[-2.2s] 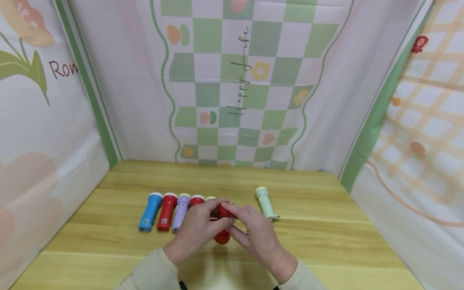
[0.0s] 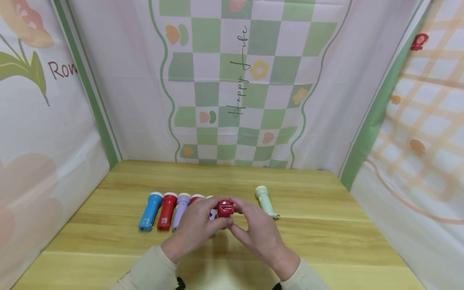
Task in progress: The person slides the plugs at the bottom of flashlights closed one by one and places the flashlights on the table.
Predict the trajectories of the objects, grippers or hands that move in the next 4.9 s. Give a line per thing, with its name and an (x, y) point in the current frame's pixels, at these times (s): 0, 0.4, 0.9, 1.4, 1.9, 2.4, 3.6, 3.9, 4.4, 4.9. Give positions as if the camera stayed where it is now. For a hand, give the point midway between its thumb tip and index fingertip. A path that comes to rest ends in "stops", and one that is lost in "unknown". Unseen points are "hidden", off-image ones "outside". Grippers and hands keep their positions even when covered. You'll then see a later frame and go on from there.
left hand: (242, 208) (240, 208) (238, 208) (238, 205) (242, 211) (242, 215) (249, 225) stops

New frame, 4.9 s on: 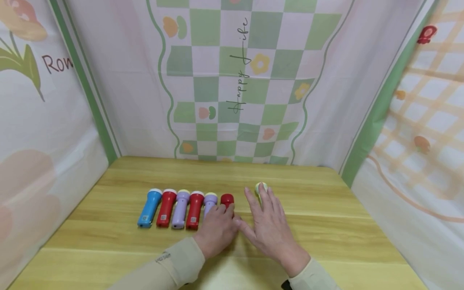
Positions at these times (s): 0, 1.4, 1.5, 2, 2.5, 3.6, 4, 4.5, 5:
left hand: (246, 221) (239, 219) (239, 219) (240, 218) (251, 217) (267, 206) (274, 203) (276, 205) (279, 206)
right hand: (251, 205) (253, 206) (253, 206) (255, 207) (260, 208) (281, 209) stops

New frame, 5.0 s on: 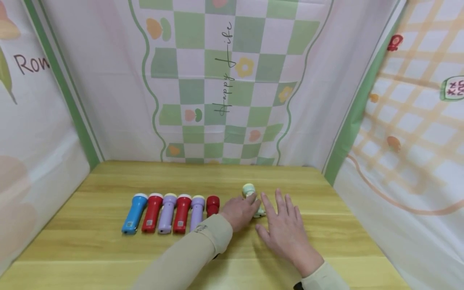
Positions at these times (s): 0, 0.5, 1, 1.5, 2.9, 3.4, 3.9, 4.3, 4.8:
pale green flashlight: (253, 201) (253, 200) (252, 202) (249, 206) (240, 214) (236, 213) (234, 213) (233, 206) (231, 203)
left hand: (266, 206) (267, 208) (264, 213) (260, 215) (255, 221) (254, 219) (253, 220) (252, 214) (250, 207)

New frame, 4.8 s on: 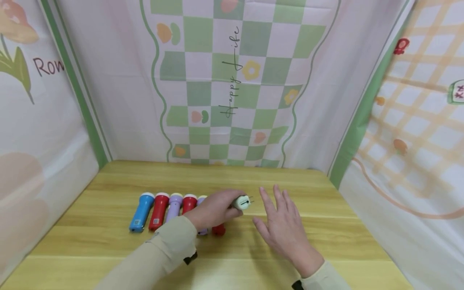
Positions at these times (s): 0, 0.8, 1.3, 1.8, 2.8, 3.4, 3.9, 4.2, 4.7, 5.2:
pale green flashlight: (238, 202) (227, 203) (226, 209) (227, 216) (227, 222) (227, 220) stops
left hand: (255, 207) (244, 200) (242, 204) (243, 209) (244, 214) (245, 209) stops
right hand: (267, 203) (260, 201) (252, 200) (247, 203) (243, 205) (239, 207) (239, 209) (240, 209) stops

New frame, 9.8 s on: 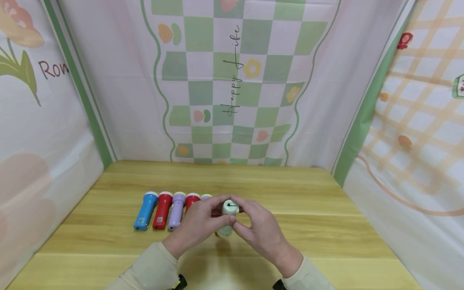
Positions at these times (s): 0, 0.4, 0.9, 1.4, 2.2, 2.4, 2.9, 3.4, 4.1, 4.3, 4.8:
pale green flashlight: (228, 217) (228, 215) (230, 212) (230, 211) (229, 212) (229, 212) (227, 213) (226, 211) (223, 207) (223, 207) (228, 208)
left hand: (246, 207) (246, 211) (245, 213) (246, 212) (238, 196) (237, 195) (239, 201) (237, 196) (233, 196) (235, 199) (240, 203)
right hand: (240, 209) (238, 211) (239, 212) (238, 212) (239, 213) (238, 213) (239, 214) (238, 218) (249, 209) (250, 208) (257, 205)

